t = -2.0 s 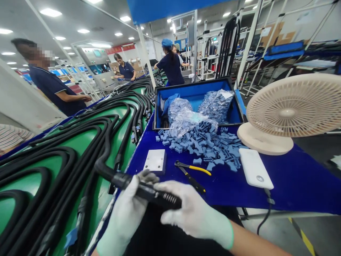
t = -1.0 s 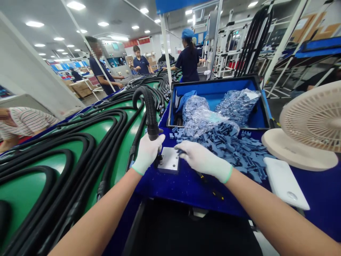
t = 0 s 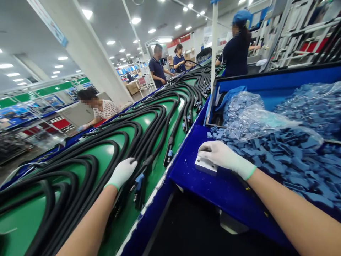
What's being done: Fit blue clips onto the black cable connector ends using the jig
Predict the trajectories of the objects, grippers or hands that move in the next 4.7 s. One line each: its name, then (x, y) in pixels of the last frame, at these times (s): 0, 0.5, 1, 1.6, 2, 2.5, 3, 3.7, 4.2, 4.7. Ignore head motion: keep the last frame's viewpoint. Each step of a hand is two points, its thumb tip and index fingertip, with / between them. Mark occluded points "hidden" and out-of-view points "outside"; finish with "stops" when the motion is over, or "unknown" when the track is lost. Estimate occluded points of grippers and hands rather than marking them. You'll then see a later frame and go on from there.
black hose cable with connector: hidden (115, 159) (159, 161) (190, 161) (195, 159) (214, 166) (220, 157) (205, 170) (199, 183) (205, 157)
yellow and black pliers: (257, 189) (257, 189) (257, 189) (244, 180) (234, 184) (230, 187) (228, 178) (271, 197) stops
left hand: (144, 160)/(142, 161) (123, 149)/(127, 146) (179, 191)/(189, 188) (212, 169)/(210, 162) (215, 169)/(217, 167) (229, 167)/(228, 152) (226, 163)/(228, 154) (239, 188)/(250, 189) (242, 200)/(253, 183) (203, 164)/(205, 164)
right hand: (201, 153)/(201, 155) (171, 194)/(166, 177) (212, 215)/(202, 210) (254, 193)/(248, 191) (239, 202)/(219, 184) (240, 194)/(229, 191) (232, 184)/(231, 187) (247, 202)/(243, 182) (256, 221)/(244, 176) (234, 203)/(231, 183)

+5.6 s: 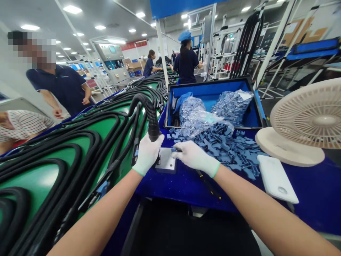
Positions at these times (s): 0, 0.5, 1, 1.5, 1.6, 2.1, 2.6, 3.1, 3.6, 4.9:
black hose cable with connector: (153, 124) (133, 131) (107, 166) (107, 166) (107, 166) hidden hidden hidden hidden hidden
black hose cable with connector: hidden hidden hidden (53, 173) (55, 174) (124, 186) (124, 170) (129, 164) (132, 161) (140, 167)
yellow and black pliers: (207, 183) (207, 183) (207, 183) (207, 183) (207, 183) (207, 183) (190, 178) (181, 181) (180, 181) (203, 180)
blue plastic clip: (175, 149) (156, 152) (120, 192) hidden hidden hidden hidden hidden hidden hidden
left hand: (163, 137)/(161, 136) (151, 136)/(151, 137) (87, 198)/(82, 199) (72, 182)/(73, 188) (82, 178)/(88, 183) (152, 215)/(160, 213) (163, 172)/(165, 162) (163, 171)/(166, 163) (169, 163)/(174, 156) (185, 179)/(192, 179)
right hand: (174, 154)/(179, 156) (156, 158)/(162, 161) (159, 158)/(160, 161) (123, 211)/(116, 196) (118, 219)/(110, 207) (182, 203)/(184, 205) (192, 189)/(192, 188) (192, 193)/(166, 177) (191, 187)/(182, 188) (191, 190)/(188, 168)

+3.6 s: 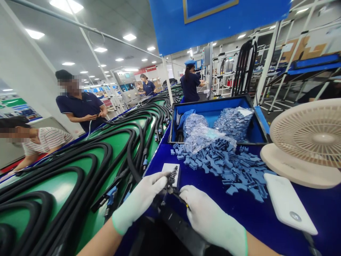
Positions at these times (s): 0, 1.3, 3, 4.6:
black hose cable with connector: (136, 176) (143, 182) (153, 142) (129, 169)
yellow and black pliers: (181, 199) (205, 199) stops
blue plastic clip: hidden hidden (181, 167) (123, 191)
left hand: (170, 180)/(175, 173) (184, 196)/(191, 197) (165, 153)/(163, 151) (66, 192)/(74, 189)
right hand: (192, 206)/(183, 207) (191, 208)/(188, 185) (183, 171)/(179, 169) outside/(113, 217)

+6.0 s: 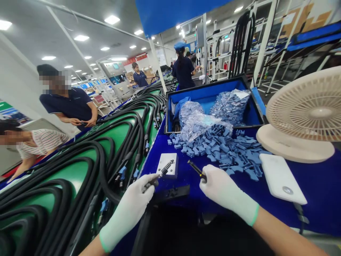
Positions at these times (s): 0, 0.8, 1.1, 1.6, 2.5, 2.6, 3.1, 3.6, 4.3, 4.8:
black hose cable with connector: (112, 196) (108, 195) (106, 191) (111, 192) (120, 195) (119, 196) (128, 212) (130, 218) (121, 157) (136, 135)
yellow and black pliers: (198, 171) (173, 185) (175, 181) (180, 178) (198, 186) stops
left hand: (155, 184)/(160, 175) (157, 177)/(162, 173) (164, 165)/(169, 159) (165, 159)/(167, 156) (174, 188)/(182, 172) (172, 184)/(173, 157) (170, 206)/(186, 189) (172, 211)/(187, 193) (141, 160)/(143, 159) (153, 139)/(151, 137)
right hand: (204, 180)/(205, 182) (175, 195)/(168, 195) (178, 189)/(171, 187) (192, 184)/(184, 182) (183, 201)/(174, 166) (183, 198)/(175, 165) (180, 211)/(169, 184) (180, 216)/(168, 184) (187, 167)/(186, 161) (195, 153)/(193, 153)

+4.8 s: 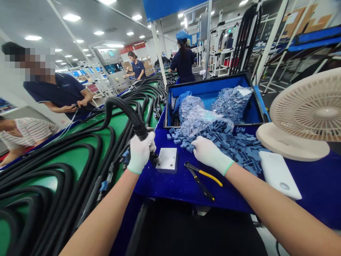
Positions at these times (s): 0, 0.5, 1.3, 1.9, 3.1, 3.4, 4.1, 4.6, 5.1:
black hose cable with connector: (139, 127) (145, 131) (98, 160) (98, 160) hidden hidden hidden hidden hidden
black hose cable with connector: hidden hidden hidden (64, 207) (109, 175) (109, 197) (115, 182) (115, 176) (122, 173)
yellow and black pliers: (201, 178) (201, 178) (201, 178) (201, 178) (201, 178) (195, 173) (178, 187) (179, 186) (180, 176)
blue plastic clip: (193, 146) (162, 150) (116, 178) (116, 178) hidden hidden hidden hidden hidden
left hand: (155, 132)/(152, 131) (160, 138)/(157, 134) (107, 160)/(105, 161) (82, 178)/(84, 181) (141, 204)/(139, 187) (154, 194)/(156, 187) (162, 178)/(163, 169) (163, 164)/(171, 160) (172, 164)/(172, 159)
right hand: (196, 149)/(194, 149) (166, 155)/(166, 156) (159, 156)/(158, 158) (157, 162)/(155, 165) (173, 224)/(163, 214) (188, 188)/(193, 179) (189, 198)/(166, 188) (188, 190)/(181, 189) (185, 187)/(186, 187)

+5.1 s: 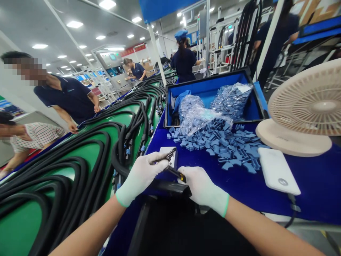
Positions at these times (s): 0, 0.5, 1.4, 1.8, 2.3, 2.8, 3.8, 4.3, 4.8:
black hose cable with connector: (121, 171) (126, 170) (126, 189) (124, 194) (142, 168) (129, 131) (130, 134) (119, 153) (119, 153)
yellow and black pliers: (177, 174) (206, 170) stops
blue plastic clip: hidden hidden hidden hidden hidden (189, 140) (145, 155) (122, 177) (122, 177)
left hand: (169, 162)/(170, 158) (170, 162)/(170, 155) (180, 187)/(189, 187) (182, 192)/(194, 194) (169, 184)/(170, 185) (149, 136)/(148, 134) (141, 139)/(143, 141) (101, 196)/(97, 194) unknown
right hand: (183, 185)/(184, 184) (179, 183)/(175, 188) (191, 200)/(183, 165) (195, 204)/(181, 170) (183, 191)/(182, 173) (190, 146)/(190, 143) (155, 158)/(160, 159) (158, 156)/(158, 158) (121, 236)/(117, 201)

